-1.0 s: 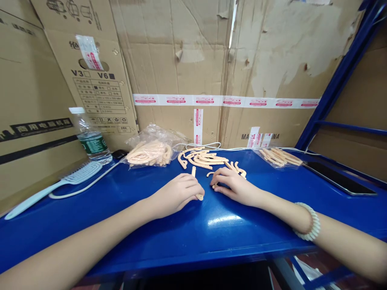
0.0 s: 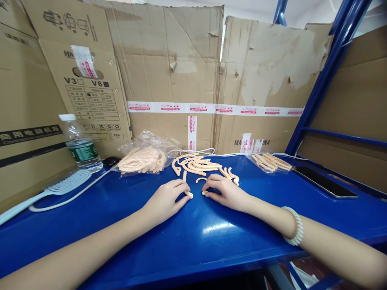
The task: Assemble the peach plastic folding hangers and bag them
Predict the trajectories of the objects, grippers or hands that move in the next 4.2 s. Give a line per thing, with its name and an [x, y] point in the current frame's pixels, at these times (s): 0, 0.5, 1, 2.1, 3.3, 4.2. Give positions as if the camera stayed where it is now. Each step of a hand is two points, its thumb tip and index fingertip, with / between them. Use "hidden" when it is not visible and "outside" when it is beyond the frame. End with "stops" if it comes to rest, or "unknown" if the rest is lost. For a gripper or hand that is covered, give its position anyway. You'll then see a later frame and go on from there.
peach folding hanger: [179, 163] [179, 163] [179, 163] [191, 142] [204, 203] [206, 226]
left hand: [190, 195]/[192, 194] [190, 194]/[191, 194] [176, 174]/[182, 173] [181, 135]/[184, 133] [202, 196]/[200, 196] [187, 196]/[193, 195]
right hand: [205, 193]/[203, 194] [203, 186]/[201, 187] [208, 184]/[203, 183] [221, 165]/[217, 167] [208, 181]/[212, 187] [214, 191]/[207, 188]

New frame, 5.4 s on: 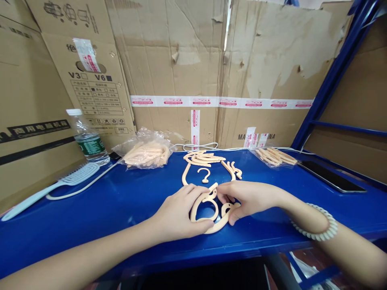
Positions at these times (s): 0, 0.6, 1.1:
peach folding hanger: [210, 213] [202, 192] [199, 192]
left hand: [210, 222]/[210, 193] [204, 197]/[201, 197] [201, 194]/[193, 196]
right hand: [228, 226]/[228, 206] [221, 188]/[230, 189] [225, 167]/[224, 162]

